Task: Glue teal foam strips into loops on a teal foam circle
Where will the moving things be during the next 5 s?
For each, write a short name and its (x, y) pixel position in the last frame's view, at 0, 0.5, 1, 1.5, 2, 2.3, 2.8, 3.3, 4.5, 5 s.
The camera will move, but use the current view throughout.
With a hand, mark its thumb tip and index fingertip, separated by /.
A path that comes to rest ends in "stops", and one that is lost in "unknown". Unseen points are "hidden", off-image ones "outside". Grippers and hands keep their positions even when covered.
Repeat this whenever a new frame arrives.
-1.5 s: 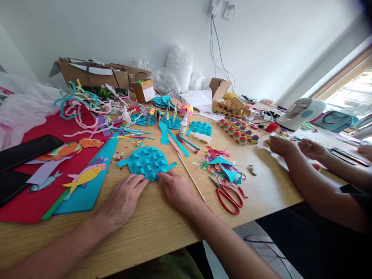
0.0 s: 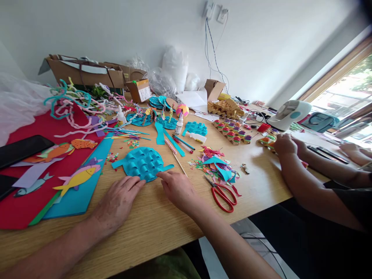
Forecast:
right hand: (164, 180)/(156, 179) (161, 182)/(154, 181) (161, 184)/(153, 180) (169, 176)/(160, 171) (166, 176)/(159, 173) (168, 175)/(159, 173) (168, 175)/(159, 174) (167, 176)/(158, 172) (160, 184)/(151, 179) (157, 185)/(146, 181)

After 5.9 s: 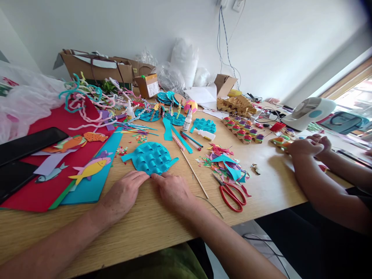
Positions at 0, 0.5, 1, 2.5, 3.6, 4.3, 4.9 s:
wooden skewer: (194, 173) (194, 173) (194, 173) (194, 173) (191, 169) (179, 185) (173, 185)
right hand: (161, 184)/(152, 181) (160, 183)/(150, 178) (178, 172)/(169, 167) (170, 179)/(160, 175) (198, 172)/(197, 174) (186, 199)/(177, 187) (184, 202)/(172, 190)

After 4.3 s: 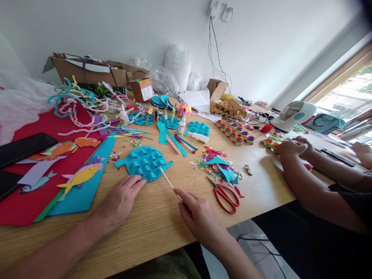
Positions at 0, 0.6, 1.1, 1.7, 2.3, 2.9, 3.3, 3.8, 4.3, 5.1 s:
wooden skewer: (173, 189) (168, 190) (170, 189) (160, 196) (178, 187) (191, 184) (196, 190) (197, 194) (204, 201) (204, 201)
left hand: (128, 190)/(147, 182) (129, 190)/(147, 182) (129, 189)/(147, 181) (128, 189)/(144, 184) (129, 189)/(144, 186) (127, 192)/(146, 188) (119, 171)/(133, 171) (135, 149)/(138, 147) (137, 149)/(138, 151) (141, 153)/(137, 153)
right hand: (181, 203)/(171, 191) (179, 206)/(167, 195) (180, 205)/(169, 192) (171, 214)/(158, 201) (186, 200)/(176, 188) (197, 194)/(188, 185) (200, 196)/(192, 185) (199, 196)/(193, 192) (168, 203)/(163, 188) (169, 198)/(164, 185)

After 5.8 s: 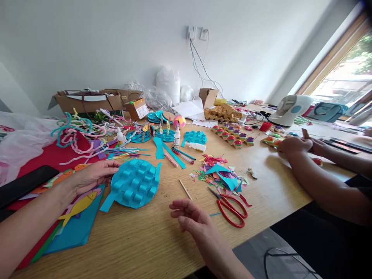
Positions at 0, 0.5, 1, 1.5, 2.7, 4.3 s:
teal foam circle with loops: (134, 183) (132, 186) (139, 194) (137, 195) hidden (167, 146)
left hand: (124, 169)/(123, 168) (117, 170)/(119, 165) (120, 175)/(120, 173) (120, 178)/(121, 175) unknown
right hand: (177, 219)/(173, 205) (186, 189)/(184, 189) (167, 178)/(169, 179) (163, 178)/(170, 181) (165, 202)/(163, 198) (178, 160)/(184, 163)

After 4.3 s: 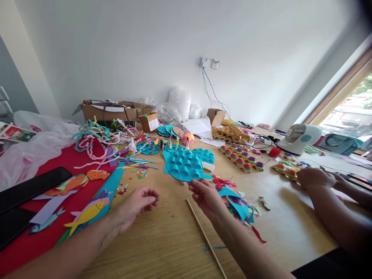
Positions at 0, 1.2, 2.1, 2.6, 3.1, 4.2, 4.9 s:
teal foam circle with loops: (184, 164) (214, 179) (227, 181) (229, 184) (227, 181) (232, 183) (233, 183)
wide teal foam offcut: (165, 167) (169, 166) (164, 175) (163, 171) (147, 188) (143, 196) (143, 196)
long teal foam strip: (185, 173) (185, 173) (188, 172) (187, 171) (178, 185) (178, 202) (178, 202)
curved teal foam strip: hidden hidden hidden (185, 167) (185, 167) (182, 165) (162, 188)
pink spiral pipe cleaner: (180, 175) (180, 175) (180, 175) (180, 175) (180, 175) (180, 175) (177, 183)
left hand: (158, 199)/(159, 197) (171, 153)/(170, 152) (178, 163)/(178, 161) (175, 161)/(175, 160) (160, 179)/(162, 178) (173, 167)/(173, 166) (176, 180)/(176, 177)
right hand: (190, 179)/(196, 182) (229, 198)/(234, 206) (243, 201)/(249, 216) (244, 204)/(249, 218) (244, 203)/(252, 217) (247, 205)/(254, 219) (248, 204)/(257, 219)

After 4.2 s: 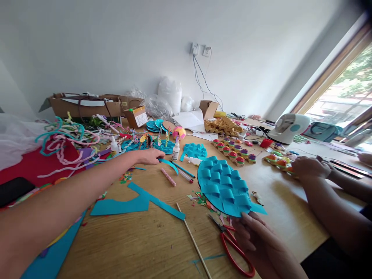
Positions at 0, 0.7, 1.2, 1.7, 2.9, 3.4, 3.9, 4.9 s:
teal foam circle with loops: (224, 186) (226, 186) (217, 184) (167, 165) (146, 162) stops
curved teal foam strip: (170, 164) (147, 192) (147, 192) (145, 193) (142, 194) (141, 195) (150, 201) (167, 175)
pink spiral pipe cleaner: (169, 177) (166, 184) (159, 177) (138, 241) stops
left hand: (161, 167)/(161, 165) (165, 181)/(164, 177) (146, 171)/(147, 176) (129, 181)/(135, 178) (129, 178)/(133, 177) (128, 174)/(134, 173) (132, 201)/(139, 199) (154, 183)/(156, 185)
right hand: (241, 212)/(249, 226) (243, 211)/(253, 227) (234, 208)/(244, 223) (177, 178)/(181, 180) (156, 170)/(160, 169) (158, 183)/(157, 179) (183, 225)/(181, 223) (182, 199)/(177, 202)

